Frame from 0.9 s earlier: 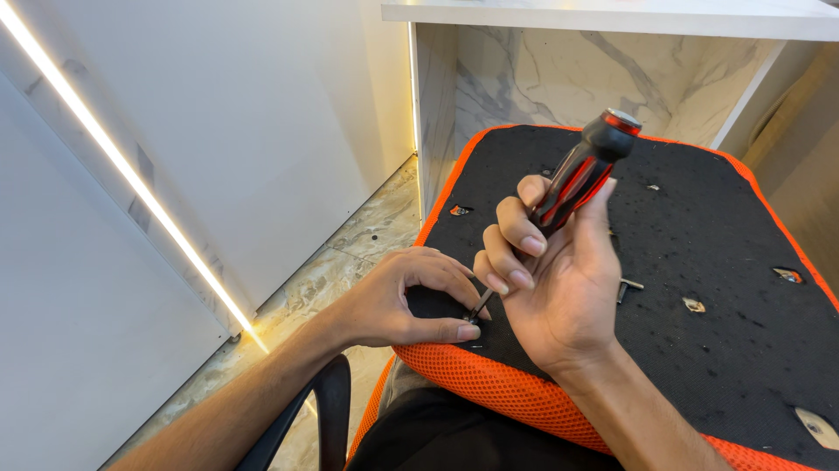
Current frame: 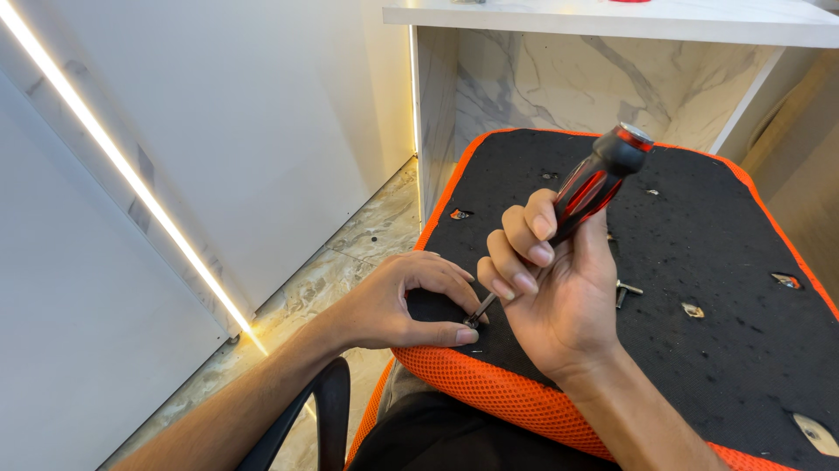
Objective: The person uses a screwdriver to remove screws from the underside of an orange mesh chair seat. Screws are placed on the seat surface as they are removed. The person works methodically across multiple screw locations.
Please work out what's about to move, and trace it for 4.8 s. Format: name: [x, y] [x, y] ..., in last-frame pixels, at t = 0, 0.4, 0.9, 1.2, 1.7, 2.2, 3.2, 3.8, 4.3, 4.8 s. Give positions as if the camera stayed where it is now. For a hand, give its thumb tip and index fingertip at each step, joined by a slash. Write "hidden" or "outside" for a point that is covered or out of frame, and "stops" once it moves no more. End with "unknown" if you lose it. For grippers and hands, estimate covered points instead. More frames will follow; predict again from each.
red and black screwdriver: [570, 212] [570, 215] [557, 213] [562, 216] [555, 208] [565, 213] [558, 209] [549, 204] [556, 209] [548, 206]
left hand: [468, 345]/[473, 321] [429, 323]/[472, 315] [444, 328]/[472, 315] [448, 329]/[471, 317] [450, 332]/[471, 316] [455, 337]/[472, 320] [458, 341]/[471, 319] [469, 301]/[478, 264] [472, 301]/[482, 270] [471, 302]/[479, 272]
right hand: [616, 169]/[547, 237] [611, 174]/[545, 216] [623, 199]/[544, 220] [633, 187]/[546, 218] [615, 187]/[536, 214] [605, 181]/[540, 204] [597, 178]/[525, 213] [600, 189]/[524, 207] [608, 180]/[525, 214] [602, 198]/[529, 216]

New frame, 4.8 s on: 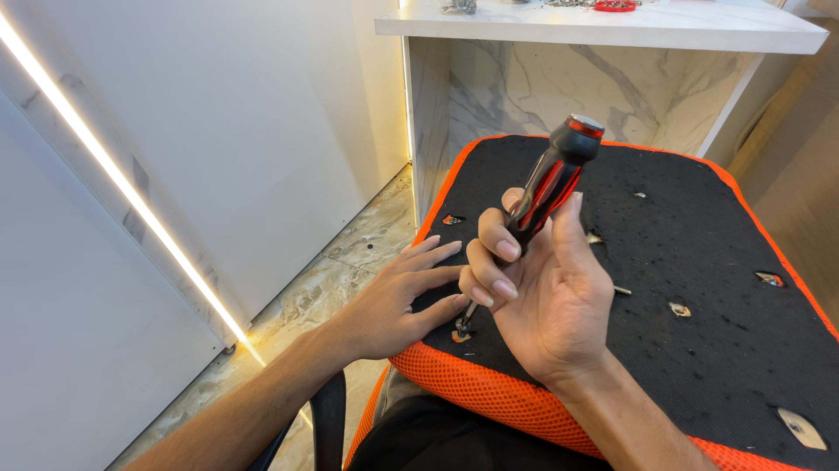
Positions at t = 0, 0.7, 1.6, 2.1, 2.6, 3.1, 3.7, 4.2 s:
red and black screwdriver: [535, 209] [537, 212] [500, 227] [516, 220] [586, 203] outside [803, 290] [812, 293]
dark metal screw: [461, 327] [461, 327] [472, 343] [472, 343] hidden hidden hidden hidden
left hand: [465, 305]/[472, 276] [466, 305]/[472, 276] [464, 308]/[476, 271] [455, 363]/[470, 325] [487, 325]/[475, 316] [541, 298]/[539, 289] [577, 250]/[574, 241] [571, 243]/[557, 182]
right hand: [586, 201]/[517, 220] [596, 195]/[516, 224] [543, 206]/[472, 223] [563, 201]/[491, 209] [640, 184]/[572, 184] outside [761, 266]/[809, 266] [769, 273]/[816, 282]

